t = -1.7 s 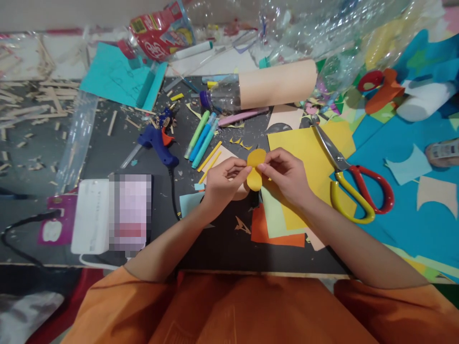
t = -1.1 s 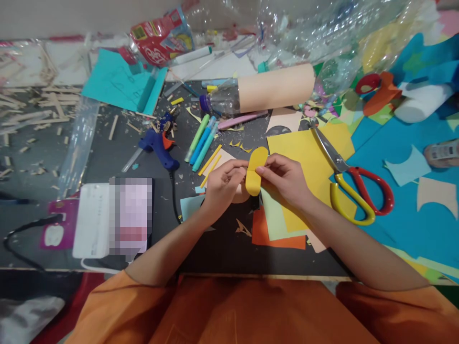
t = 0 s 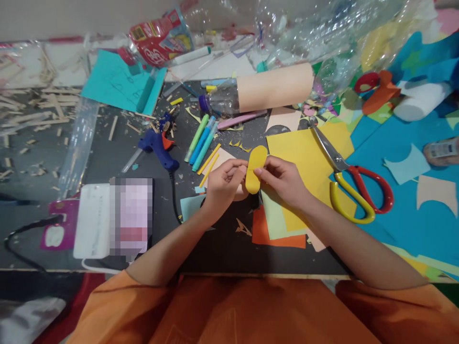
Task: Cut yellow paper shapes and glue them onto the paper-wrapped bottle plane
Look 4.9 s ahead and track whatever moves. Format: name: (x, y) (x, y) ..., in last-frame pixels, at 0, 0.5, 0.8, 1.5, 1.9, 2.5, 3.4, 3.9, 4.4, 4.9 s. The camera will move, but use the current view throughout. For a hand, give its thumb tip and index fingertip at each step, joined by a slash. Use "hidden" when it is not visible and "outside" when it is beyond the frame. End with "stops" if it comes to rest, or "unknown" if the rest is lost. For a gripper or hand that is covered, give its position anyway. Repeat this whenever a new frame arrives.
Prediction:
yellow oval paper cutouts: (255, 170) (252, 169) (251, 169) (251, 171) (248, 168) (245, 176) (253, 173) (257, 177) (253, 169) (254, 169)
left hand: (247, 169)/(248, 170) (248, 169)/(244, 175) (247, 169)/(243, 176) (250, 171)/(244, 180) (248, 167)/(242, 176) (250, 175)/(247, 180) (247, 172)/(246, 174) (256, 178)/(253, 181) (246, 170)/(244, 174) (243, 170)/(251, 173)
right hand: (250, 169)/(264, 178) (252, 169)/(260, 176) (256, 166)/(257, 173) (252, 169)/(262, 179) (253, 169)/(257, 176) (255, 169)/(258, 175) (272, 160)/(259, 178) (269, 158)/(262, 164) (265, 175)/(247, 169) (261, 168)/(249, 167)

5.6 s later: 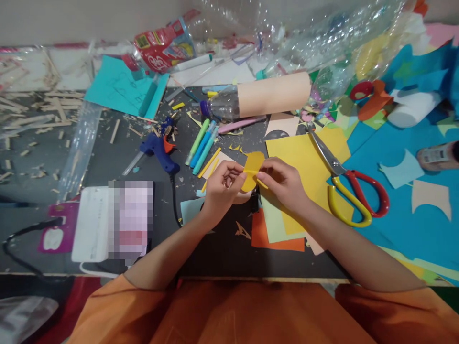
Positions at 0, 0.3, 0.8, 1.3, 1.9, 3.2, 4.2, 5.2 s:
yellow oval paper cutouts: (252, 172) (252, 174) (252, 178) (241, 174) (168, 156) (255, 198) (199, 152) (221, 148)
left hand: (246, 174)/(241, 175) (250, 175)/(244, 179) (251, 180)/(243, 186) (239, 169)/(232, 179) (179, 153)/(175, 161) (248, 185)/(248, 180) (199, 155)/(200, 147) (214, 145)/(221, 143)
right hand: (254, 173)/(259, 177) (254, 173)/(262, 181) (254, 178)/(262, 185) (265, 161)/(261, 167) (256, 123)/(242, 102) (262, 191)/(257, 198) (263, 189)/(256, 191) (263, 190)/(258, 192)

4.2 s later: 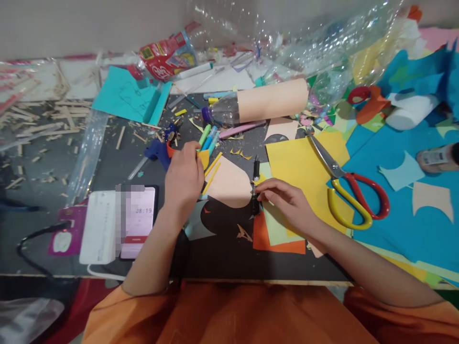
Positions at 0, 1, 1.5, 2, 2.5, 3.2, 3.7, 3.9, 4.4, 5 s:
yellow oval paper cutouts: (202, 158) (223, 153) stops
small yellow paper strip: (262, 181) (262, 181) (262, 181) (264, 186) (261, 188) (262, 196) (248, 155) stops
large yellow paper sheet: (304, 174) (304, 174) (304, 174) (304, 174) (304, 174) (304, 174) (304, 174) (304, 174) (303, 179) (272, 206)
left hand: (201, 160)/(202, 152) (216, 150)/(223, 147) (224, 164)/(222, 164) (220, 165)/(224, 156) (257, 214)/(257, 204) (249, 197)/(241, 205) (255, 197)/(266, 182) (258, 203)/(268, 190) (257, 200)/(261, 183) (274, 220)/(273, 190)
right hand: (263, 192)/(257, 194) (263, 193)/(258, 195) (263, 193)/(258, 196) (276, 183)/(270, 185) (264, 187)/(266, 190) (264, 196)/(260, 197) (296, 197)/(288, 192) (305, 197)/(297, 184) (290, 223)/(297, 182) (268, 244)/(271, 205)

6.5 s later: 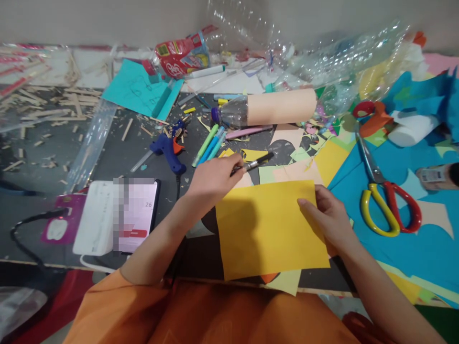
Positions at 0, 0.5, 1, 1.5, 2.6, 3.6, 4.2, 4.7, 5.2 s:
large yellow paper sheet: (271, 229) (276, 218) (267, 230) (260, 220) (265, 231) (264, 221) stops
black pen: (252, 164) (244, 162) stops
left hand: (242, 170)/(238, 172) (231, 184)/(238, 167) (239, 187)/(248, 166) (228, 185)/(234, 185) (239, 193)/(253, 181) (253, 217)/(263, 198) (254, 216)/(262, 199) (253, 217)/(261, 199) (254, 217)/(259, 194)
right hand: (298, 197)/(298, 193) (308, 191)/(315, 190) (287, 194)/(282, 177) (290, 198)/(291, 198) (275, 199)/(265, 187) (268, 205)/(261, 187) (268, 205)/(263, 191) (269, 207)/(260, 192) (270, 206)/(260, 194)

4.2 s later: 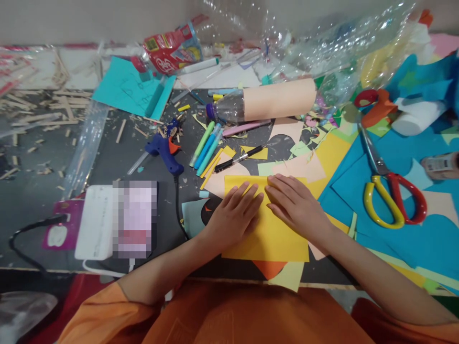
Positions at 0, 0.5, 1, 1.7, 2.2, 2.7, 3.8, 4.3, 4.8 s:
large yellow paper sheet: (265, 219) (265, 218) (266, 218) (265, 218) (265, 218) (265, 218) (266, 217) (272, 218) (283, 150)
left hand: (255, 214)/(262, 196) (254, 215)/(261, 196) (255, 215)/(259, 191) (253, 213)/(259, 189) (254, 212)/(259, 191) (257, 212)/(255, 184) (236, 211)/(239, 187) (239, 190)/(239, 191) (226, 169)/(234, 171)
right hand: (269, 202)/(263, 188) (269, 204)/(260, 189) (271, 203)/(260, 191) (265, 193)/(254, 180) (265, 192)/(254, 180) (271, 193)/(264, 177) (303, 193)/(302, 174) (302, 174)/(308, 178) (339, 153)/(295, 160)

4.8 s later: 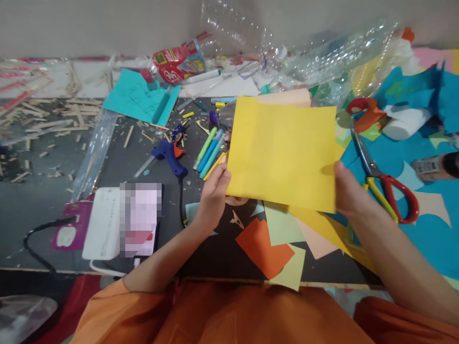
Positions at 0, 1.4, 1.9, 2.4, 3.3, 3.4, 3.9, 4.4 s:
large yellow paper sheet: (282, 154) (243, 126) (243, 125) (243, 125) (248, 128) (246, 128) (247, 125) (250, 129)
scissors with red and yellow handles: (374, 170) hidden (338, 209) (318, 208) (276, 208) stops
left hand: (229, 171)/(236, 173) (231, 170)/(227, 157) (225, 164)/(227, 151) (227, 169)/(230, 151) (231, 174)/(235, 154) (233, 175)/(237, 154) (234, 175)/(239, 160) (237, 176)/(239, 158)

